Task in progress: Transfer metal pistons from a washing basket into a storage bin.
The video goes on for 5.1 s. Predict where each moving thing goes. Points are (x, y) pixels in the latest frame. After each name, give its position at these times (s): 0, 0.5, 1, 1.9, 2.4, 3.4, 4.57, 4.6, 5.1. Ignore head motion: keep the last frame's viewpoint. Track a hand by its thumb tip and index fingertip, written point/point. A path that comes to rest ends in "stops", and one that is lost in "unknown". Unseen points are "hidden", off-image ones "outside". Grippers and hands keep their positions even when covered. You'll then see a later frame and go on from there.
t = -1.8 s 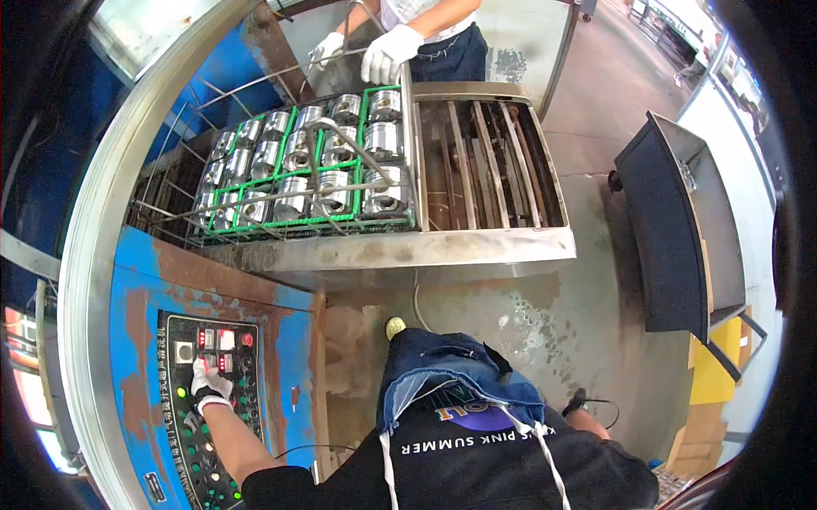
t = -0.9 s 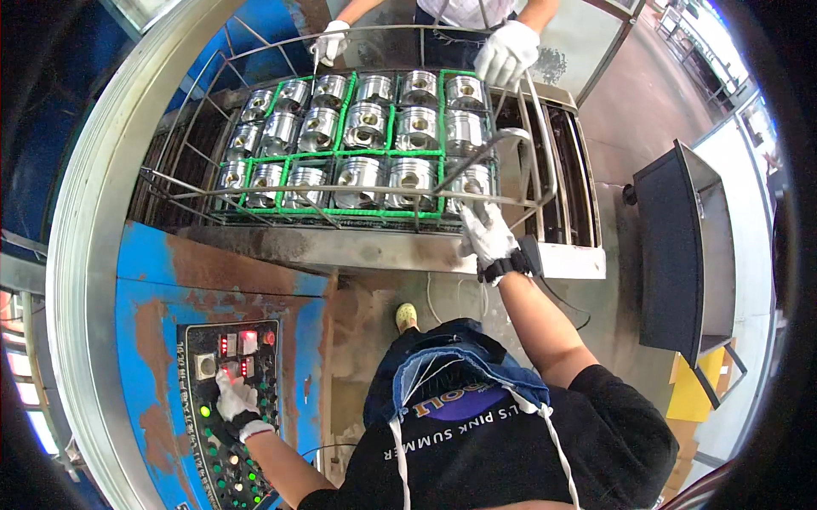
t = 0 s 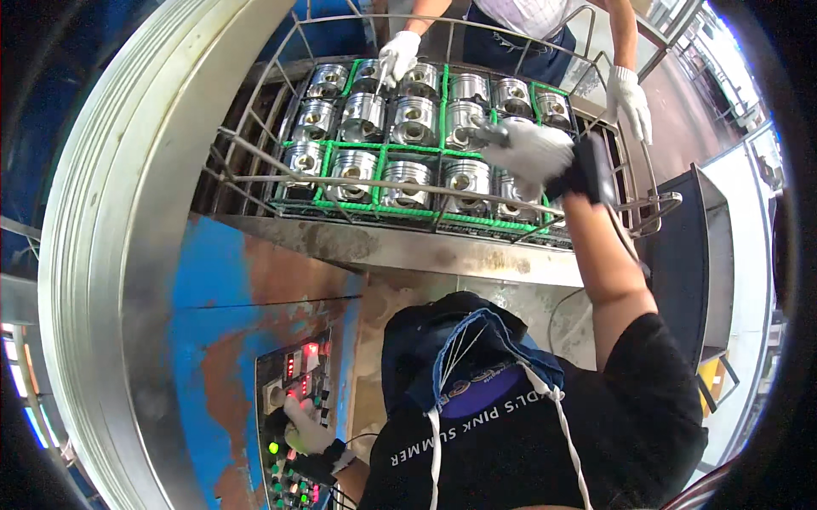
metal air blow gun: (490, 133) (391, 102) (328, 110) (504, 76) (475, 75) (415, 79) (583, 213) (584, 216) (502, 193)
left hand: (286, 398)/(304, 401) (273, 397)/(285, 397) (266, 396)/(273, 394) (231, 380)/(254, 392) (214, 372)/(235, 388) (201, 363)/(216, 373) (292, 293)/(296, 290) (290, 286)/(295, 283) (379, 223)/(376, 194)
right hand: (487, 158)/(497, 143) (395, 130)/(409, 127) (316, 124)/(337, 128) (505, 78)/(519, 84) (556, 103)/(566, 115) (423, 82)/(435, 87) (570, 225)/(578, 217) (574, 227)/(581, 218) (492, 205)/(507, 179)

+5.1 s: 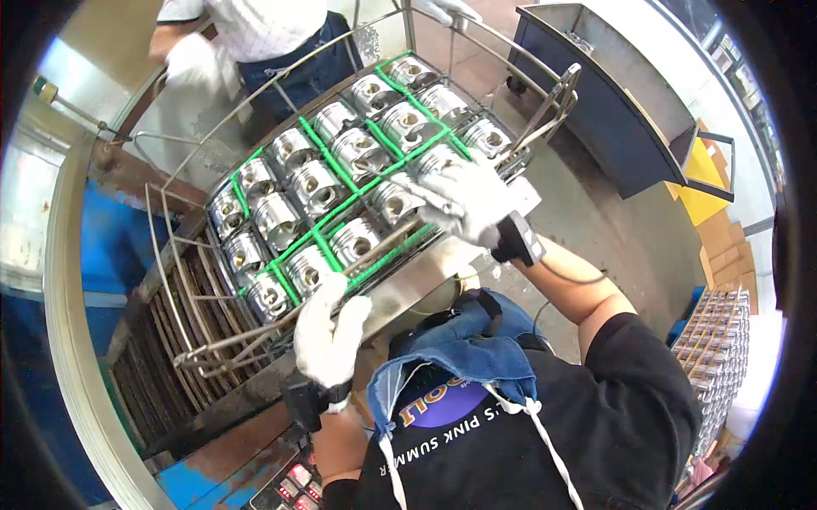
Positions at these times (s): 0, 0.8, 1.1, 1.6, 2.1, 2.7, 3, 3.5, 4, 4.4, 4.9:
silver metal piston: (356, 244) hidden hidden (360, 249) (352, 261) (354, 249) stops
silver metal piston: (268, 297) (268, 297) (268, 297) (268, 297) (268, 297) (268, 297) (268, 297) (268, 297) (263, 298) (259, 299) (254, 308)
left hand: (358, 307)/(336, 284) (399, 226)/(393, 223) (419, 218)/(406, 204) (375, 224)/(355, 211) (362, 256)/(356, 240) (323, 261)/(310, 252) (324, 290)/(315, 281) (315, 282)/(306, 271) (315, 281)/(295, 266) (278, 287)/(262, 284) (268, 290)/(259, 294)
right hand: (432, 211)/(426, 180) (475, 147)/(473, 121) (475, 150)/(474, 138) (478, 153)/(472, 142) (438, 175)/(433, 143) (439, 186)/(437, 181) (448, 197)/(447, 191) (442, 183)/(446, 185) (544, 198)/(540, 196) (439, 181)/(444, 176) (432, 177)/(438, 179)

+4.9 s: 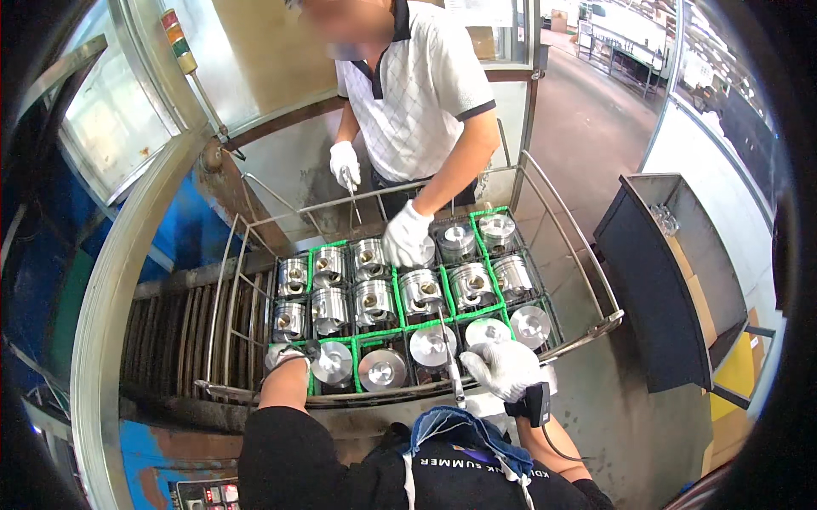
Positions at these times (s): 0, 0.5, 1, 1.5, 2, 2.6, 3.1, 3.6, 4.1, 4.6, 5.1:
silver metal piston: (373, 303) (373, 303) (373, 303) (373, 303) (373, 303) (373, 303) (373, 303) (400, 300) (392, 307) (381, 308) (381, 301)
silver metal piston: (421, 292) (421, 292) (421, 292) (421, 292) (421, 292) (421, 292) (421, 292) (421, 292) (421, 292) (421, 292) (441, 311)
left hand: (304, 350)/(296, 348) (375, 328)/(365, 324) (392, 343)/(376, 335) (396, 345)/(379, 336) (399, 346)/(381, 341) (398, 346)/(380, 339) (401, 351)/(384, 342) (391, 312)/(389, 304) (391, 295)/(388, 284) (390, 328)/(384, 316) (440, 299)/(432, 301)
right hand: (469, 358)/(476, 357) (482, 359)/(489, 363) (492, 332)/(497, 321) (532, 247)/(543, 202) (504, 467)/(459, 472) outside (550, 433)/(566, 383) (487, 354)/(500, 360) (485, 360)/(494, 361) (483, 360)/(489, 354) (488, 358)/(490, 346)

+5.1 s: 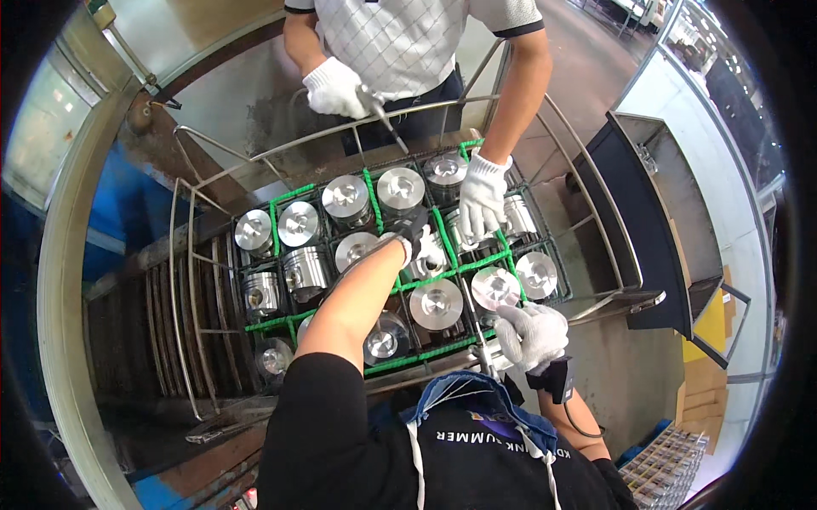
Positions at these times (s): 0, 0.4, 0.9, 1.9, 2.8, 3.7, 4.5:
metal air blow gun: (484, 354) (484, 354) (484, 354) (484, 354) (484, 354) (484, 418) (543, 293)
silver metal piston: (424, 252) (413, 239) (419, 243) stops
left hand: (420, 238)/(410, 240) (430, 266)/(431, 252) (325, 263)/(306, 248) (269, 285)/(260, 278) (307, 251)/(293, 231) (387, 380)/(359, 378) (362, 354)/(343, 363)
right hand: (505, 324)/(505, 310) (504, 322)/(505, 310) (506, 324)/(508, 314) (496, 319)/(502, 313) (492, 323)/(498, 311) (479, 418)/(469, 400) (528, 272)/(525, 273)

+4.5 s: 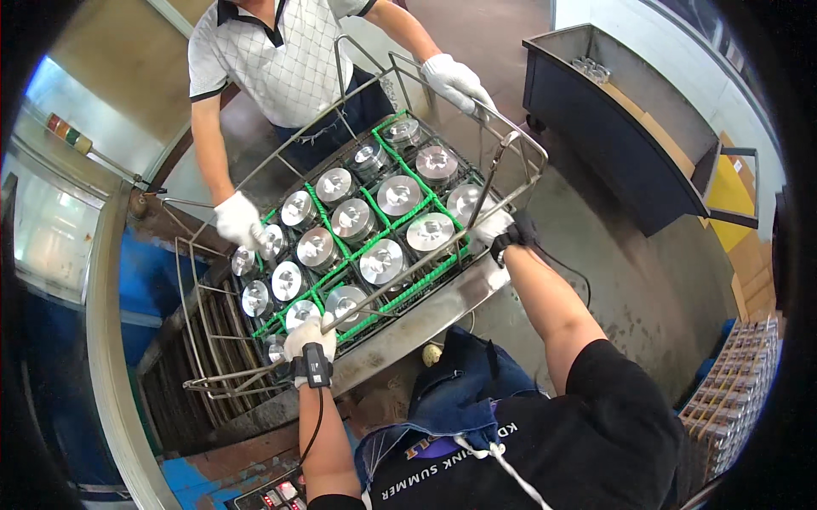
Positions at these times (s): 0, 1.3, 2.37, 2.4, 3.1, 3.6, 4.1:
metal air blow gun: (483, 219) (325, 262) (282, 256) (274, 263) (391, 145) (443, 290) (529, 295)
left hand: (325, 320)/(318, 334) (328, 335)/(318, 335) (340, 338)/(324, 342) (341, 339)/(326, 342) (342, 326)/(325, 331) (320, 336)/(308, 341) (311, 340)/(296, 344)
right hand: (457, 207)/(460, 209) (334, 289)/(338, 276) (286, 269)/(283, 258) (278, 277)/(279, 266) (385, 141)/(391, 137) (431, 314)/(434, 300) (524, 318)/(524, 298)

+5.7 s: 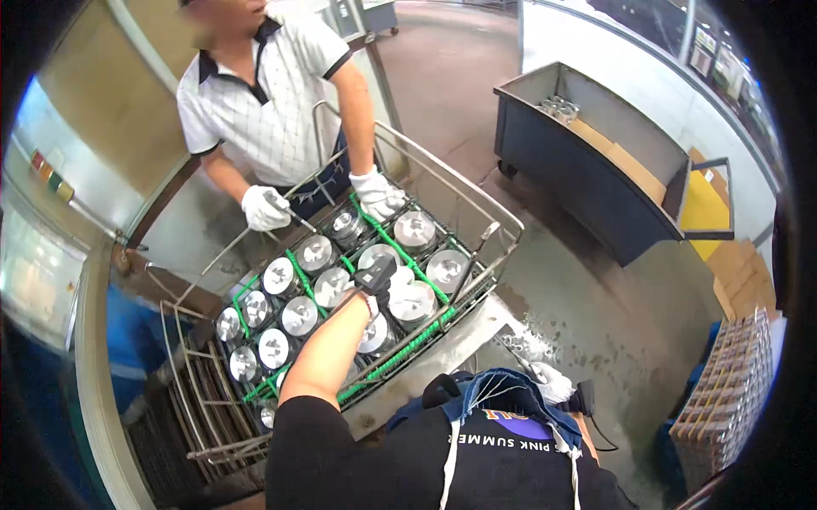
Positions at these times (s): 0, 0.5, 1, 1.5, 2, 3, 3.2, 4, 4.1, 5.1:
metal air blow gun: (529, 370) (520, 379) (520, 384) (529, 383) (502, 384) (610, 411) (634, 422) (609, 444) (616, 435) (612, 437)
silver metal piston: (412, 302) (415, 296) (421, 297) (419, 309) (415, 306) (544, 343) (570, 353) (581, 348) (579, 347) (567, 343)
left hand: (422, 297)/(405, 284) (438, 299)/(434, 267) (443, 310)/(440, 274) (436, 310)/(425, 278) (411, 304)/(426, 298) (460, 285)/(493, 258) (511, 291)/(528, 264) (565, 338)/(568, 326) (562, 340)/(564, 327) (533, 329)/(538, 321)
right hand: (522, 382)/(522, 371) (513, 395)/(508, 389) (514, 403)/(509, 396) (515, 391)/(519, 382) (497, 381)/(501, 386) (587, 417)/(585, 411) (605, 436)/(601, 430) (596, 447)/(594, 440) (600, 442)/(596, 436) (585, 448)/(582, 444)

